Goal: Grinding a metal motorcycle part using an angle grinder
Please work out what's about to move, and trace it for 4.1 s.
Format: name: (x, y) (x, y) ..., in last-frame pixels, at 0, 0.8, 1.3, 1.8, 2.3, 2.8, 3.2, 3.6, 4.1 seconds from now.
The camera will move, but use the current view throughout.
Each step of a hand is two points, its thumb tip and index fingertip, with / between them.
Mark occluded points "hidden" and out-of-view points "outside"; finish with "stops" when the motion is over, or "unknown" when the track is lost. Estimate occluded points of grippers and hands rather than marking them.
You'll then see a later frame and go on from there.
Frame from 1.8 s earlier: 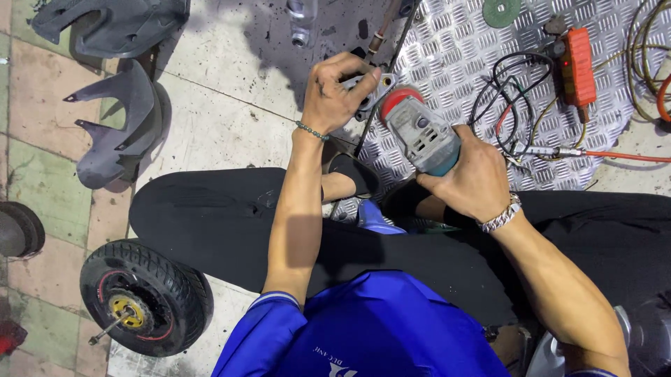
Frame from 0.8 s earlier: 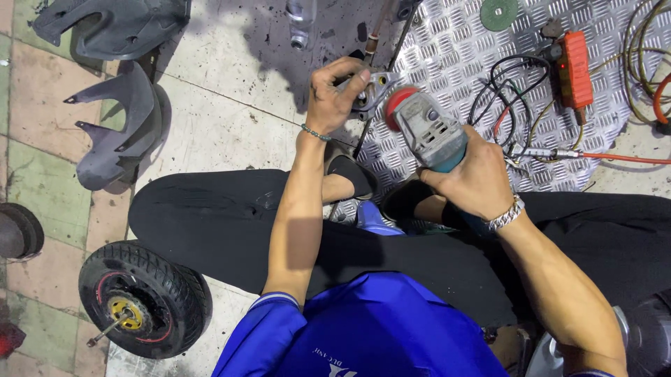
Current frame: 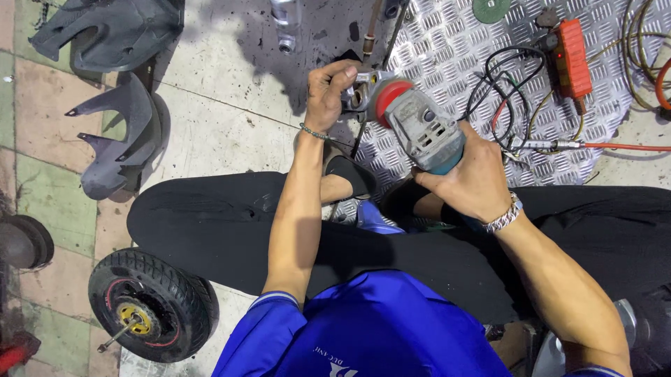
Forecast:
angle grinder with red wire cup brush: (428, 134) (424, 137) (425, 137) (443, 133) (427, 149) (424, 150) (428, 161) (416, 159) (415, 158)
left hand: (352, 72)/(361, 68) (348, 75)/(359, 68) (345, 77)/(358, 70) (338, 72)/(354, 65) (336, 73)/(351, 72) (344, 76)/(360, 71) (345, 64)/(351, 57) (354, 72)/(359, 65) (358, 76)/(362, 72)
right hand: (424, 173)/(443, 137) (422, 176)/(440, 136) (418, 178)/(436, 135) (429, 173)/(448, 130) (418, 185)/(432, 148) (415, 187)/(428, 144) (429, 195)/(445, 160) (420, 193)/(438, 155) (420, 191)/(440, 154)

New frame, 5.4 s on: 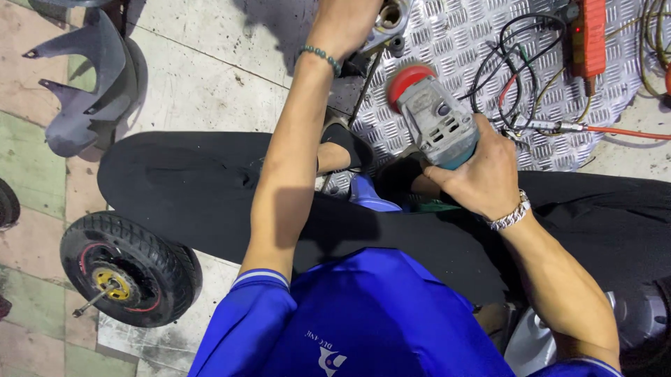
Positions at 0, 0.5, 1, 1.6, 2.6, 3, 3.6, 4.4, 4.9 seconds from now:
angle grinder with red wire cup brush: (441, 126) (436, 125) (437, 124) (437, 125) (428, 126) (430, 126) (435, 128) (425, 129) (428, 130)
metal brake caliper with hose: (386, 23) (393, 27) (388, 27) (387, 28) (404, 35) (405, 33) (392, 30) (430, 31) (430, 26)
left hand: outside (375, 14)/(371, 11) (342, 86)/(341, 79) (385, 10)/(376, 10) outside/(407, 15) outside/(403, 8) outside/(404, 2) (456, 2)/(419, 21) outside/(415, 4)

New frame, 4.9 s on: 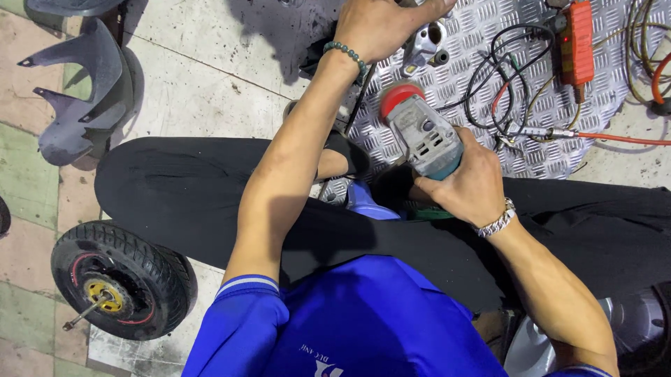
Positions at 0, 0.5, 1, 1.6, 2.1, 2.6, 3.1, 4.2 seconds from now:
angle grinder with red wire cup brush: (426, 137) (425, 139) (432, 134) (436, 132) (436, 133) (436, 137) (439, 136) (441, 139)
metal brake caliper with hose: (427, 38) (426, 40) (423, 46) (421, 48) (419, 47) (424, 43) (411, 45) (412, 53)
left hand: (447, 4)/(412, 16) (447, 6)/(414, 26) (446, 17)/(417, 32) (439, 30)/(411, 38) (431, 23)/(402, 39) (427, 16)/(418, 28) (404, 20)/(410, 21) (400, 42)/(412, 27)

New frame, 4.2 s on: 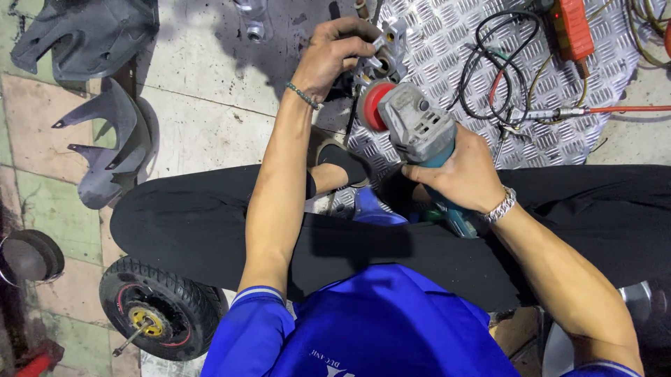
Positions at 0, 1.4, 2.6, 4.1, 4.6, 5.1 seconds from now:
angle grinder with red wire cup brush: (424, 136) (416, 134) (416, 135) (461, 139) (451, 139) (417, 131)
metal brake caliper with hose: (382, 59) (386, 60) (385, 61) (375, 38) (360, 69) (355, 76)
left hand: (368, 51)/(377, 35) (371, 58)/(381, 46) (375, 70)/(379, 45) (341, 32)/(362, 15) (333, 53)/(357, 43) (341, 60)/(348, 57)
right hand: (412, 172)/(426, 134) (404, 169)/(425, 137) (406, 168)/(424, 138) (433, 166)/(453, 146) (427, 168)/(450, 137) (407, 168)/(425, 138)

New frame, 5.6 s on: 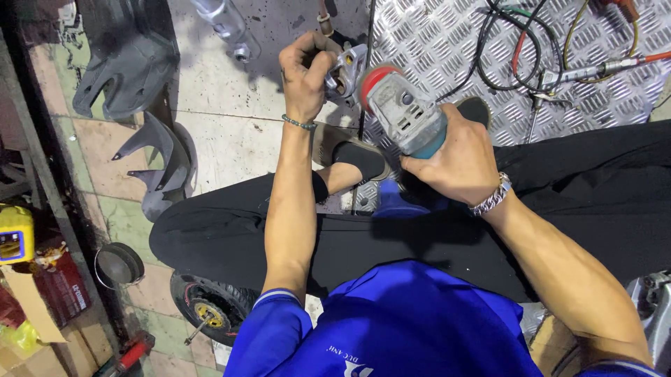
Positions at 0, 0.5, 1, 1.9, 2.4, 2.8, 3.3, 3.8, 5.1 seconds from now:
angle grinder with red wire cup brush: (410, 117) (406, 114) (401, 118) (404, 120) (408, 120) (413, 116) (407, 118) (413, 107) (463, 108)
metal brake caliper with hose: (346, 73) (343, 74) (349, 70) (335, 70) (331, 67) (331, 71) (334, 81) (343, 80) (352, 61)
left hand: (329, 56)/(337, 54) (330, 52)/(333, 60) (327, 56)/(336, 60) (306, 46)/(315, 42) (301, 42)/(307, 38) (302, 45)/(313, 40) (318, 49)/(327, 63) (318, 47)/(319, 75) (339, 84)/(315, 45)
right hand: (410, 158)/(434, 125) (409, 157)/(431, 122) (405, 160)/(429, 123) (406, 165)/(429, 123) (409, 161)/(431, 120) (411, 160)/(435, 127) (405, 162)/(429, 120) (410, 152)/(437, 111) (441, 141)/(461, 107)

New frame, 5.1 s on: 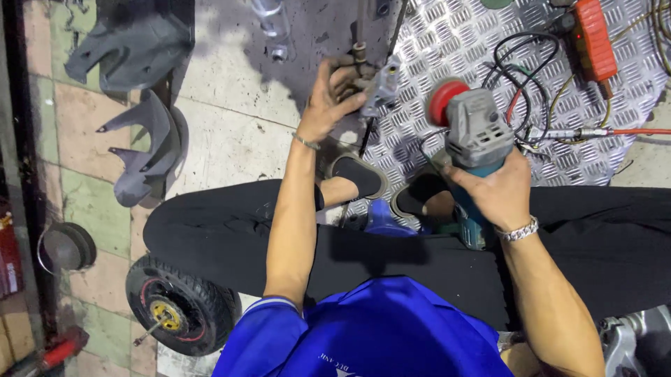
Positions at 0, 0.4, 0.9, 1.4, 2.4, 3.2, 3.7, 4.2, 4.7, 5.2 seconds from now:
angle grinder with red wire cup brush: (475, 147) (484, 142) (491, 137) (488, 137) (477, 138) (485, 141) (482, 143) (476, 152) (487, 163) (448, 162)
metal brake caliper with hose: (380, 86) (395, 79) (387, 74) (366, 64) (296, 111) (181, 104) (185, 119) (52, 122) (363, 47) (394, 49)
left hand: (364, 104)/(349, 64) (386, 109)/(386, 75) (401, 103)/(370, 63) (391, 81)/(358, 55) (310, 111)/(259, 81) (198, 94)/(152, 90) (209, 113)/(169, 98) (54, 94)/(42, 76) (325, 31)/(351, 43) (380, 21)/(400, 22)
right hand: (451, 172)/(473, 145) (461, 164)/(483, 147) (466, 159)/(497, 152) (463, 159)/(487, 150) (455, 163)/(476, 147) (461, 167)/(480, 155) (458, 171)/(474, 150) (454, 179)/(470, 157) (460, 193)/(477, 161) (432, 200)/(458, 164)

